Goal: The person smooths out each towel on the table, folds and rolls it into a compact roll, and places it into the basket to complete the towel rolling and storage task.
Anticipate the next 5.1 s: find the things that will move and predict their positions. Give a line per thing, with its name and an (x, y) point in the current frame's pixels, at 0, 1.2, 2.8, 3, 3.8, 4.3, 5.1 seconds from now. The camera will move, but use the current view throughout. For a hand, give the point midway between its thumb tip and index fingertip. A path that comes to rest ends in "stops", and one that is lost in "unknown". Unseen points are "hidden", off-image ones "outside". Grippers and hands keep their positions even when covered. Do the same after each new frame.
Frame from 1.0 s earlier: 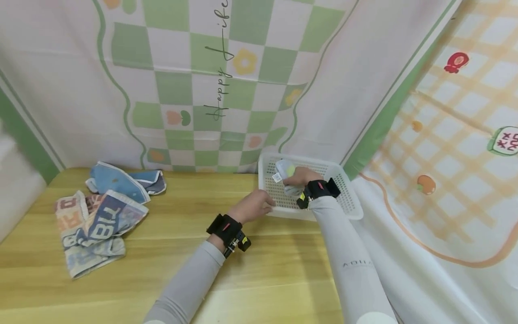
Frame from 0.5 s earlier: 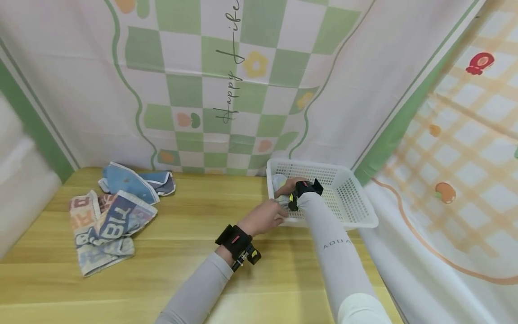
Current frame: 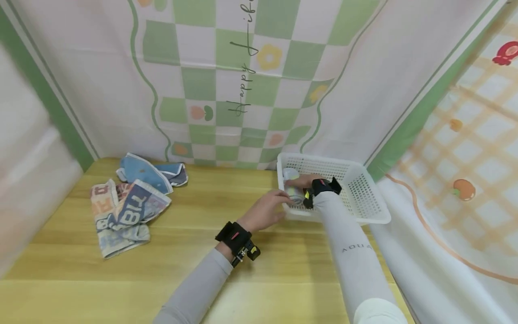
striped RABBIT print towel: (125, 215) (130, 205) (231, 268) (232, 269) (229, 270) (235, 264) (238, 262)
left hand: (297, 210) (165, 196) unknown
right hand: (301, 185) (245, 213) (308, 249) (290, 247) (294, 244) (296, 242) (307, 227)

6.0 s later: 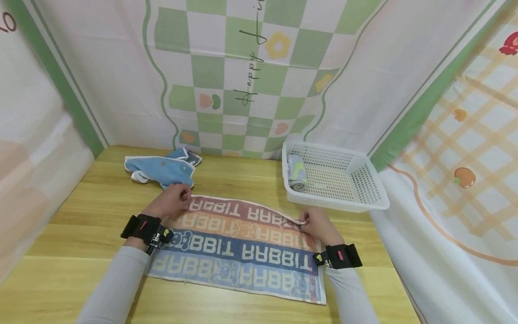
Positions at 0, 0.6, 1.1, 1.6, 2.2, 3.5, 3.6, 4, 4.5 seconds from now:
striped RABBIT print towel: (241, 245) (242, 239) (252, 210) (249, 218) (250, 219) (251, 219) (252, 219) (256, 220) (268, 221)
left hand: (197, 200) (193, 190) (192, 179) (186, 217) (186, 232) (211, 215) (210, 216) (212, 217) (222, 217)
right hand: (312, 226) (325, 213) (339, 197) (326, 229) (325, 242) (297, 226) (297, 225) (304, 226) (318, 230)

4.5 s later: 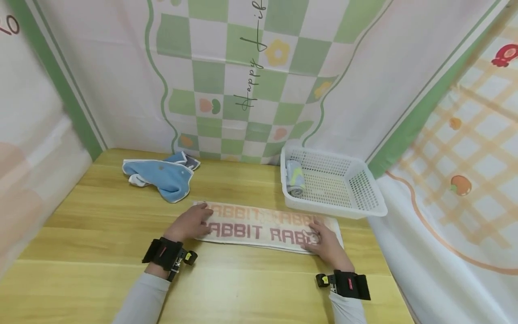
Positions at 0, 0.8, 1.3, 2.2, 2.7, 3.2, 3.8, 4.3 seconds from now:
striped RABBIT print towel: (265, 227) (279, 230) (278, 231) (281, 233) (275, 233) (272, 230) (257, 229) (246, 227)
left hand: (220, 222) (232, 218) (231, 218) (238, 218) (239, 217) (239, 217) (249, 200) (256, 204)
right hand: (316, 236) (350, 233) (354, 241) (357, 217) (337, 203) (313, 192) (280, 191) (252, 203)

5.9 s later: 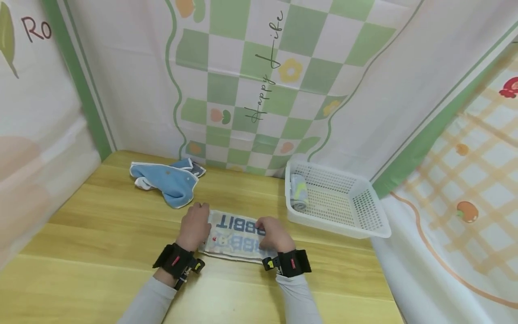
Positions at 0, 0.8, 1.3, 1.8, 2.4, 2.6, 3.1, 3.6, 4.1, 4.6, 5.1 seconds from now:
striped RABBIT print towel: (237, 236) (240, 229) (243, 225) (249, 219) (249, 217) (249, 217) (250, 217) (246, 214) stops
left hand: (219, 219) (242, 228) (249, 223) (246, 248) (247, 246) (249, 254) (247, 251) (249, 238) (252, 235) (247, 240) (250, 232)
right hand: (269, 240) (261, 247) (257, 252) (257, 249) (261, 253) (259, 248) (258, 249) (258, 237) stops

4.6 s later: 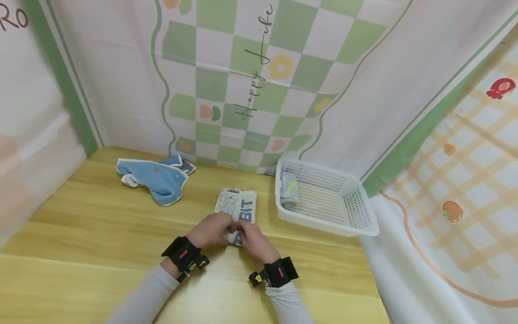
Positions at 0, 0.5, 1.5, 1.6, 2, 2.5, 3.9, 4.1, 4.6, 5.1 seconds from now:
striped RABBIT print towel: (236, 213) (235, 211) (237, 217) (237, 217) (238, 219) (233, 220) (233, 231) (233, 231) (232, 231) (228, 233)
left hand: (236, 239) (238, 231) (237, 228) (237, 228) (238, 234) (241, 226) (236, 228) (237, 230) (236, 231) (230, 236)

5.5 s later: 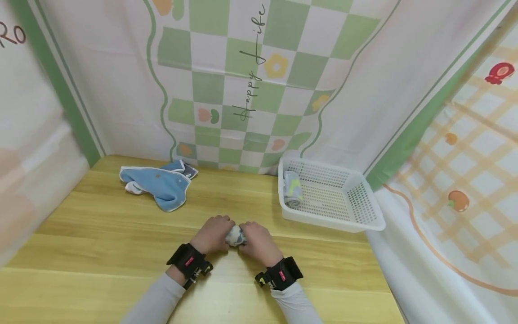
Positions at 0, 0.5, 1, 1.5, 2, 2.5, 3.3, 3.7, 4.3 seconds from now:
striped RABBIT print towel: (236, 236) (249, 217) (289, 188) (316, 177) (310, 182) (307, 189) stops
left hand: (237, 242) (251, 224) (290, 189) (299, 211) (299, 218) (299, 217) (260, 214) (210, 198) (192, 204)
right hand: (249, 243) (263, 228) (307, 204) (332, 193) (324, 191) (315, 199) (312, 180) (257, 194) (219, 211)

